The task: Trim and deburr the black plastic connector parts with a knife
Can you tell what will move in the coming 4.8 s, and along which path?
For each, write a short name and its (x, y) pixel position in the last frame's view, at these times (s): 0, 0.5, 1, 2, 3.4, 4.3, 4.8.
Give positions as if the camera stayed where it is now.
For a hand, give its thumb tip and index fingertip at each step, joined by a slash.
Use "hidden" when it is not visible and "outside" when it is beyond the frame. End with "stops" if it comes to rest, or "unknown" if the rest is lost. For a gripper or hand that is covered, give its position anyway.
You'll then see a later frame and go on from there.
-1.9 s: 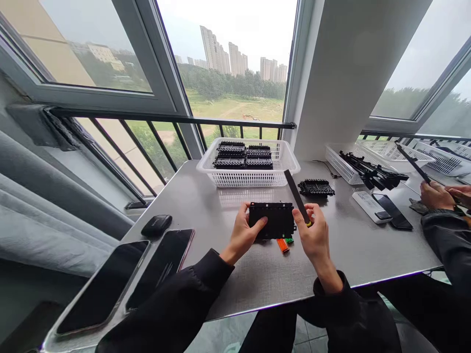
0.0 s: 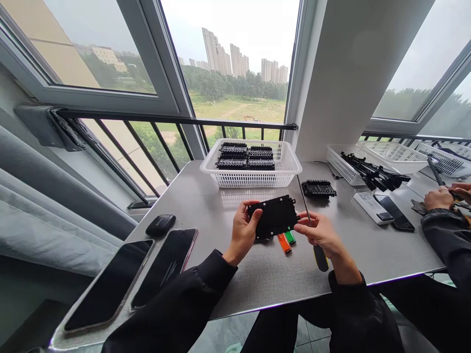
black plastic connector plate: (272, 217) (280, 237) (274, 220) (267, 216) (276, 210) (274, 207) (269, 207)
flat metal file with yellow-black handle: (309, 220) (312, 217) (281, 227) (292, 219) (319, 212) (303, 229) (310, 224)
left hand: (263, 208)/(258, 205) (280, 226)/(276, 212) (271, 221)/(259, 213) (267, 215)/(253, 211) (266, 210)/(265, 203) (267, 211)/(258, 208) (260, 206)/(255, 204)
right hand: (293, 225)/(296, 219) (300, 216)/(298, 217) (276, 229)/(281, 249) (288, 221)/(289, 236) (319, 210)/(312, 219) (291, 223)/(295, 237) (300, 220)/(309, 236)

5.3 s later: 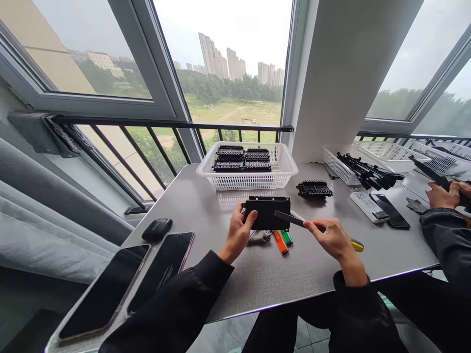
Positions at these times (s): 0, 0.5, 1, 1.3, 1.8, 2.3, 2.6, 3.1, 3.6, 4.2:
black plastic connector plate: (267, 213) (278, 218) (278, 212) (280, 207) (262, 225) (262, 229) (263, 225) (264, 226) (264, 225) (267, 233)
flat metal file with yellow-black handle: (314, 227) (308, 221) (297, 228) (301, 227) (299, 229) (299, 237) (312, 231) (311, 230) (307, 230) (292, 232)
left hand: (258, 209)/(254, 206) (264, 218)/(263, 213) (276, 241)/(276, 220) (277, 238)/(284, 224) (267, 226)/(239, 205) (260, 227)/(241, 216) (260, 225)/(240, 212) (259, 226)/(242, 214) (259, 227)/(242, 215) (266, 232)/(250, 223)
right hand: (305, 222)/(318, 238) (289, 224)/(302, 225) (285, 223)/(280, 215) (289, 223)/(280, 212) (287, 232)/(282, 238) (286, 233)/(298, 248) (299, 228)/(309, 242) (298, 229)/(308, 242) (297, 229)/(307, 243) (280, 236)/(290, 241)

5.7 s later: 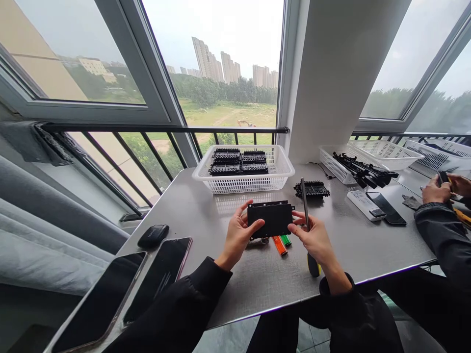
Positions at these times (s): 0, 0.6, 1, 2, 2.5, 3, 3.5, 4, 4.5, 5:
black plastic connector plate: (270, 219) (268, 223) (269, 225) (269, 226) (266, 225) (268, 224) (271, 216) (254, 213) (236, 215) (240, 217)
flat metal file with yellow-black handle: (307, 224) (307, 234) (308, 233) (320, 234) (329, 235) (300, 227) (296, 229) (271, 241) (313, 216) (294, 228)
left hand: (265, 220)/(252, 202) (265, 227)/(262, 221) (266, 228)/(263, 226) (269, 230)/(264, 226) (266, 228)/(260, 223) (266, 225)/(261, 221) (252, 210)/(249, 204) (234, 206)/(246, 197) (215, 205)/(239, 198) (218, 206)/(245, 201)
right hand: (287, 224)/(289, 213) (295, 229)/(309, 242) (296, 229)/(310, 243) (310, 230)/(320, 243) (309, 228)/(321, 242) (281, 227)/(284, 229) (277, 226)/(278, 224) (255, 239)/(258, 238) (297, 210)/(297, 209) (288, 224)/(285, 218)

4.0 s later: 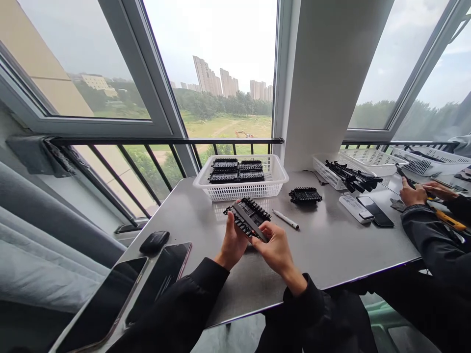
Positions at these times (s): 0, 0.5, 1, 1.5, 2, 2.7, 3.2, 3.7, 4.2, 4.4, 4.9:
black plastic connector plate: (249, 218) (233, 220) (237, 222) (239, 222) (237, 221) (229, 216) (239, 176) (246, 175) (244, 176) (236, 173) (243, 179)
flat metal file with yellow-black handle: (263, 238) (302, 217) (287, 230) (289, 234) (280, 229) stops
small gray sandpaper piece: (255, 242) (255, 242) (255, 242) (255, 242) (251, 242) (255, 198) (254, 170) (272, 154) (260, 156) (252, 157) (259, 155)
left hand: (231, 210)/(243, 203) (213, 211)/(236, 204) (216, 212)/(242, 207) (218, 210)/(244, 207) (215, 210)/(242, 207) (208, 203)/(235, 199) (223, 158)/(248, 161) (230, 156)/(254, 160) (226, 155)/(252, 160) (216, 154)/(243, 155) (227, 156)/(252, 162)
right hand: (251, 241)/(254, 240) (289, 213)/(290, 212) (282, 229)/(280, 223) (284, 231)/(282, 226) (266, 240)/(261, 236) (259, 194)/(260, 201) (254, 165)/(258, 171) (266, 159)/(269, 161) (261, 166)/(254, 150) (257, 172)/(246, 156) (264, 166)/(255, 150)

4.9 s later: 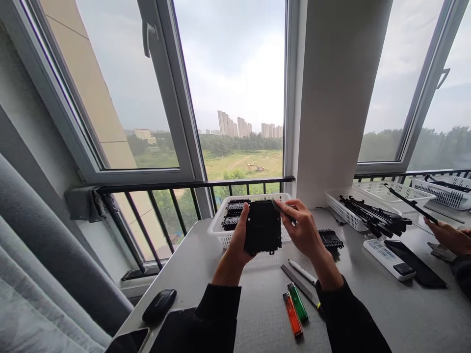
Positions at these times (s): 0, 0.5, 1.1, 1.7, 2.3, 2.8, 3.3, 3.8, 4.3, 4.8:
black plastic connector plate: (263, 227) (247, 221) (250, 221) (266, 226) (268, 227) (257, 222) (253, 222) (251, 222) (257, 221) (252, 217)
small gray sandpaper piece: (280, 209) (275, 227) (275, 232) (278, 220) (281, 216) (269, 227) (265, 237) (266, 240) (270, 242) (260, 233)
left hand: (248, 205)/(271, 209) (231, 206)/(255, 201) (235, 204)/(260, 202) (255, 206)/(276, 210) (259, 206)/(277, 212) (241, 203)/(262, 205) (242, 201)/(261, 205) (239, 201)/(260, 203) (241, 202)/(265, 206) (235, 203)/(258, 204)
right hand: (283, 215)/(274, 199) (281, 232)/(264, 223) (280, 237)/(265, 230) (273, 222)/(269, 212) (279, 218)/(275, 207) (265, 230)/(261, 220) (263, 239)/(259, 235) (266, 241)/(258, 242) (266, 239)/(256, 240) (260, 238)/(253, 222)

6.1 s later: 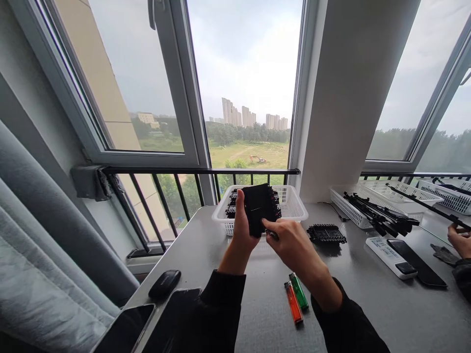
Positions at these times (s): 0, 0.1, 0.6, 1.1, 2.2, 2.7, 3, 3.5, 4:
black plastic connector plate: (260, 208) (261, 208) (261, 208) (270, 213) (272, 216) (276, 218) (277, 212) (267, 213) (277, 222)
small gray sandpaper piece: (270, 231) (271, 233) (266, 228) (285, 207) (286, 205) (285, 206) (276, 218) (274, 234) (278, 210)
left hand: (241, 190)/(266, 192) (243, 190)/(268, 192) (244, 192)/(268, 195) (254, 193)/(277, 198) (259, 195)/(281, 200) (263, 197)/(286, 201) (259, 194)/(283, 194) (248, 191)/(270, 187) (269, 198)/(285, 195)
right hand: (268, 235)/(259, 224) (269, 235)/(261, 231) (264, 231)/(253, 220) (282, 210)/(275, 200) (282, 211)/(278, 195) (282, 210)/(276, 197) (271, 221)/(266, 203) (275, 234)/(262, 234) (280, 221)/(267, 200)

